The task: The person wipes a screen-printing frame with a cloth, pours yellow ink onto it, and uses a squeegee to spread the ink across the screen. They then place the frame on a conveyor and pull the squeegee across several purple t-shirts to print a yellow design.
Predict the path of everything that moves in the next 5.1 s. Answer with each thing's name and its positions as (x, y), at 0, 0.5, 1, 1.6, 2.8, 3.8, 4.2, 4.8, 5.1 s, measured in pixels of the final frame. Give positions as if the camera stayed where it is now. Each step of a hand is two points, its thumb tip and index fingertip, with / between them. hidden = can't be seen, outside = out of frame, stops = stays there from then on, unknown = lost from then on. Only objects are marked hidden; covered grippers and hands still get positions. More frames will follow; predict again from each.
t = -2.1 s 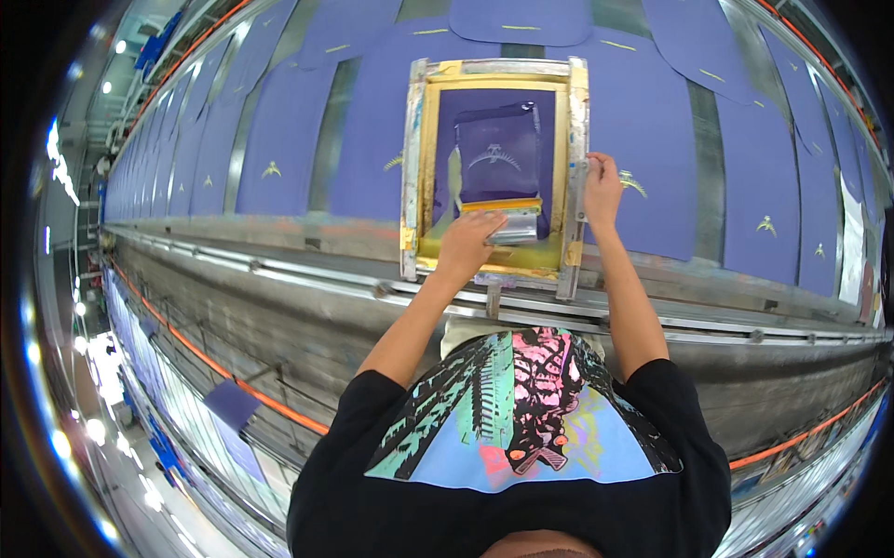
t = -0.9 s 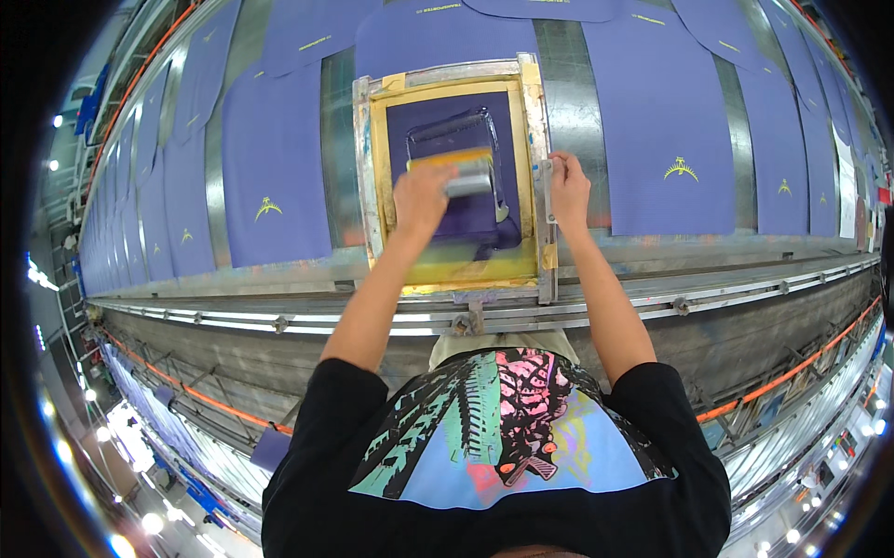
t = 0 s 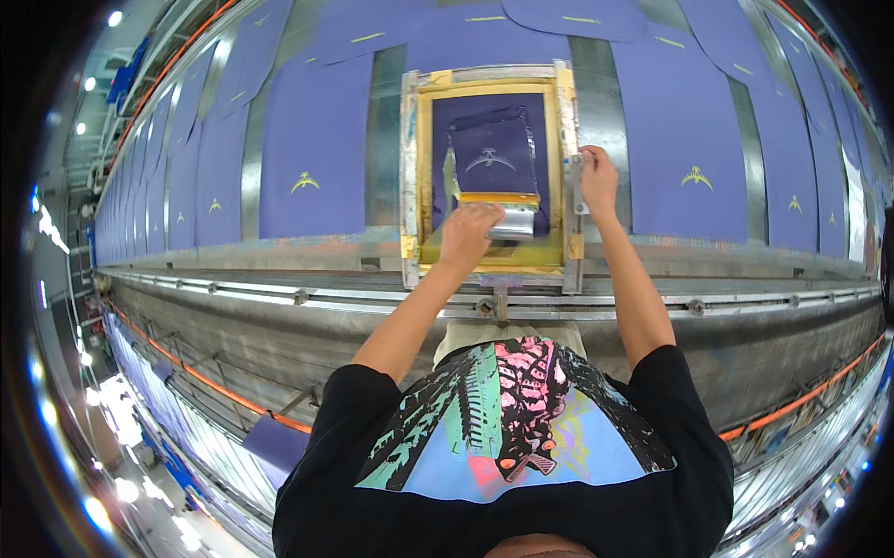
metal screen-printing frame with yellow tape: (492, 174) (340, 185) (318, 191) (318, 188) (275, 193) (227, 211) stops
squeegee with metal handle and orange blade: (497, 215) (347, 228) (313, 249) (314, 184) (275, 231) (221, 202) (225, 218) (227, 201) (224, 236)
left hand: (484, 228)/(501, 211) (339, 243)/(347, 222) (308, 263)/(311, 244) (306, 196)/(314, 182) (274, 251)/(273, 231) (217, 211)/(221, 199) (221, 224)/(224, 215) (221, 208)/(228, 199) (223, 247)/(224, 232)
right hand: (587, 150)/(584, 147) (415, 154)/(415, 153) (382, 164)/(382, 162) (381, 167)/(382, 166) (315, 162)/(319, 159) (253, 193)/(255, 191) (252, 193)/(255, 192) (254, 192)/(258, 190) (252, 185)/(255, 184)

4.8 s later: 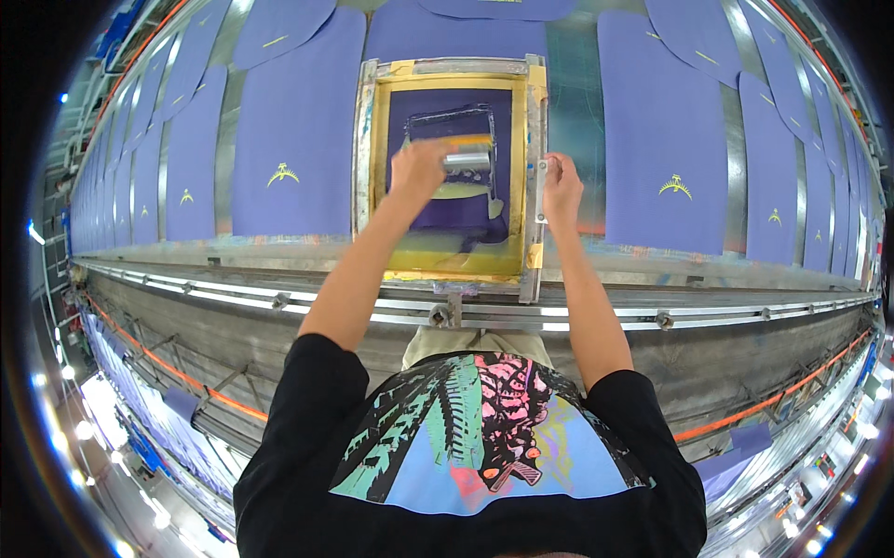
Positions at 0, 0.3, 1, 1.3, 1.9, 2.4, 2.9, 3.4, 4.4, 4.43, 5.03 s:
metal screen-printing frame with yellow tape: (451, 176) (445, 172) (295, 184) (299, 184) (298, 182) (299, 184) (273, 180) (194, 201) (199, 200) (199, 200) (206, 197)
squeegee with metal handle and orange blade: (453, 155) (448, 216) (287, 236) (287, 220) (291, 212) (295, 162) (265, 232) (193, 239) (192, 221) (191, 218) (199, 217)
left hand: (436, 165)/(455, 152) (437, 235)/(454, 210) (285, 254)/(289, 231) (283, 233)/(289, 217) (284, 217)/(294, 204) (285, 171)/(298, 158) (258, 247)/(262, 226) (193, 252)/(193, 236) (189, 223)/(192, 212) (188, 223)/(192, 211) (197, 225)/(201, 214)
right hand: (553, 159)/(550, 157) (556, 149)/(551, 147) (367, 156)/(369, 154) (369, 159)/(371, 158) (368, 158)/(371, 157) (369, 159)/(372, 157) (324, 143)/(330, 140) (222, 182)/(226, 179) (227, 180)/(231, 177) (227, 180)/(231, 177) (235, 176)/(238, 174)

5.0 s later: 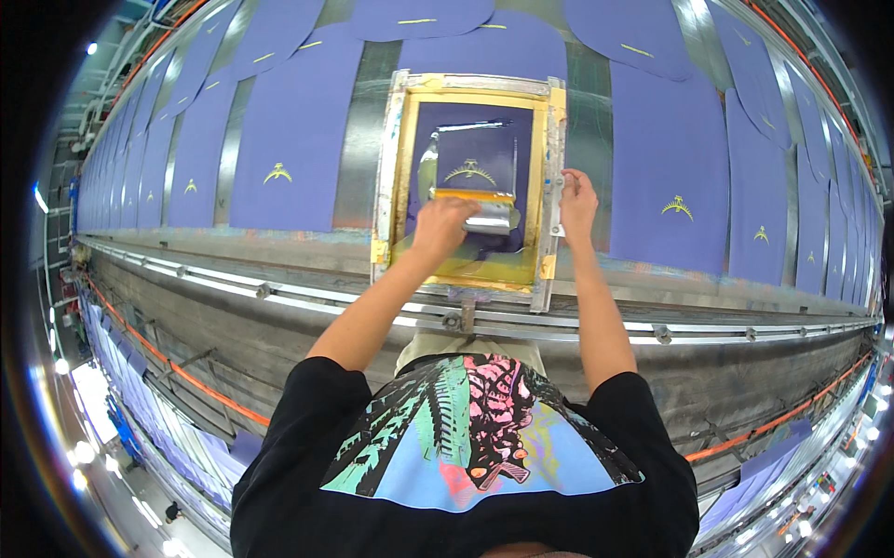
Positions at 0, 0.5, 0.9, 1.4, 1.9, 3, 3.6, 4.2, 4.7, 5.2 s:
metal screen-printing frame with yellow tape: (469, 184) (355, 175) (289, 186) (290, 190) (292, 188) (233, 190) (205, 198) (204, 196) (203, 199) (209, 193)
squeegee with metal handle and orange blade: (471, 212) (358, 226) (281, 237) (282, 150) (284, 198) (226, 229) (197, 243) (203, 196) (203, 161) (195, 225)
left hand: (459, 222)/(477, 208) (351, 246)/(362, 221) (275, 254)/(281, 233) (275, 159)/(287, 146) (276, 207)/(286, 193) (225, 243)/(227, 224) (195, 253)/(197, 238) (200, 203)/(204, 193) (198, 168)/(204, 155) (193, 236)/(194, 222)
right hand: (569, 176)/(565, 174) (445, 156)/(444, 154) (352, 166)/(353, 164) (352, 169)/(355, 168) (355, 170)/(357, 169) (271, 170)/(275, 168) (232, 181)/(236, 179) (231, 182)/(235, 181) (229, 182)/(234, 180) (229, 173)/(234, 169)

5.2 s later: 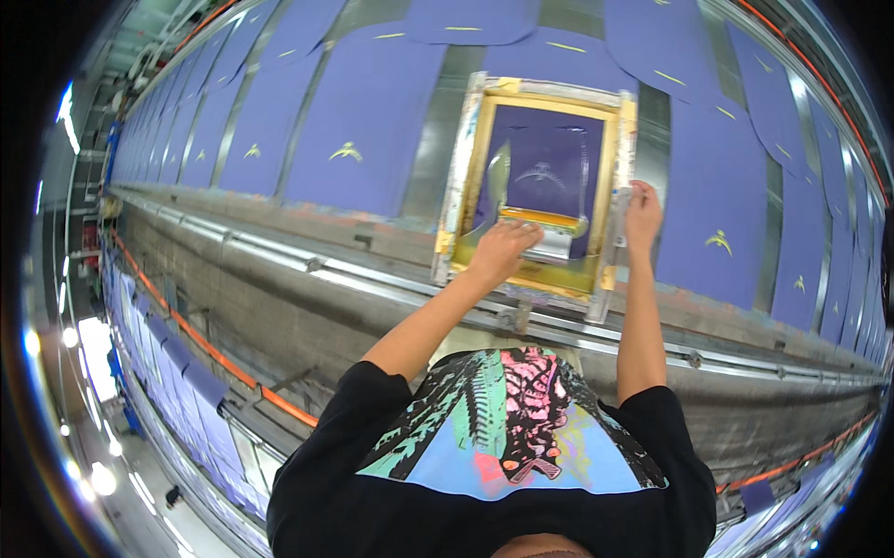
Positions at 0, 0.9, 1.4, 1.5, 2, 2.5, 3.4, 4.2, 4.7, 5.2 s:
metal screen-printing frame with yellow tape: (538, 188) (357, 165) (358, 168) (360, 167) (361, 168) (370, 160) (278, 158) (279, 158) (288, 158) (253, 151)
squeegee with metal handle and orange blade: (536, 234) (340, 223) (363, 134) (360, 159) (367, 120) (349, 196) (254, 201) (258, 176) (278, 164) (234, 181)
left hand: (520, 250)/(542, 231) (332, 238)/(343, 220) (352, 139)/(366, 127) (349, 167)/(362, 156) (359, 125)/(374, 115) (342, 208)/(352, 191) (250, 210)/(256, 197) (255, 180)/(260, 172) (271, 172)/(280, 166) (232, 189)/(235, 178)
right hand: (633, 188)/(630, 185) (429, 154)/(431, 154) (429, 159)/(431, 158) (431, 160)/(432, 160) (434, 159)/(436, 157) (438, 142)/(440, 141) (315, 146)/(319, 146) (315, 147)/(319, 147) (321, 144)/(325, 144) (271, 134)/(276, 133)

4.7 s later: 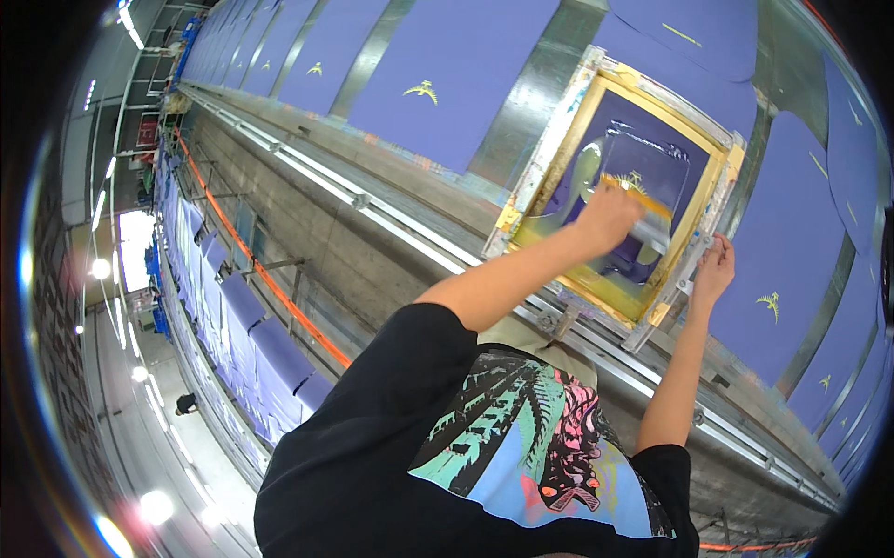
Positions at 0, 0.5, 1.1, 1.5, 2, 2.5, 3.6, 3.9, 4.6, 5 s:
metal screen-printing frame with yellow tape: (624, 194) (557, 142) (453, 112) (450, 114) (446, 113) (443, 115) (542, 143) (551, 151) (537, 140) (493, 107)
squeegee with metal handle and orange blade: (636, 215) (539, 198) (418, 160) (448, 94) (419, 135) (446, 104) (454, 141) (464, 146) (458, 150) (421, 139)
left hand: (618, 219)/(636, 218) (526, 207)/(548, 196) (405, 178)/(421, 157) (435, 97)/(453, 89) (412, 134)/(426, 132) (433, 105)/(450, 99) (440, 154)/(449, 151) (448, 158)/(458, 157) (448, 163)/(455, 160) (415, 149)/(423, 137)
right hand: (718, 239)/(714, 233) (662, 172)/(659, 169) (532, 127)/(533, 126) (528, 130)/(529, 130) (522, 130)/(524, 130) (521, 131)/(523, 129) (582, 139)/(566, 161) (587, 143)/(570, 165) (580, 143)/(581, 151) (556, 102)/(559, 104)

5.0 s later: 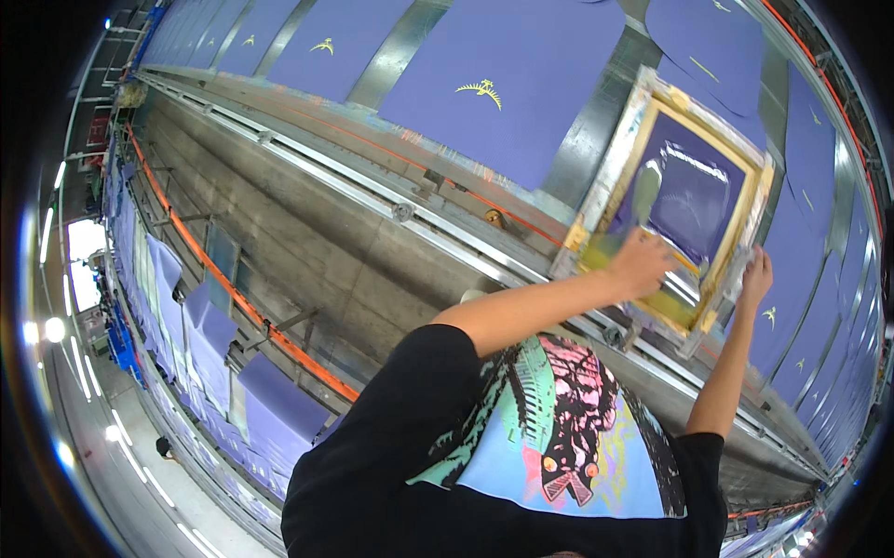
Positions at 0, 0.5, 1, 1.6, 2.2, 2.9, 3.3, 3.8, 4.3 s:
metal screen-printing frame with yellow tape: (675, 209) (535, 122) (571, 150) (581, 155) (587, 151) (575, 141) (410, 56) (381, 59) (377, 56)
squeegee with metal handle and orange blade: (668, 269) (499, 137) (526, 197) (613, 108) (616, 96) (558, 191) (384, 104) (335, 130) (397, 18)
left hand: (657, 278)/(671, 268) (483, 160)/(484, 137) (502, 217)/(526, 192) (593, 102)/(611, 98) (598, 96)/(615, 91) (528, 205)/(563, 190) (365, 122)/(388, 99) (320, 149)/(339, 126) (380, 20)/(400, 9)
right hand: (758, 250)/(752, 247) (632, 142)/(631, 136) (661, 191)/(660, 184) (674, 200)/(671, 195) (681, 200)/(678, 194) (689, 183)/(687, 177) (514, 74)/(513, 74) (473, 71)/(474, 71) (471, 67)/(471, 67)

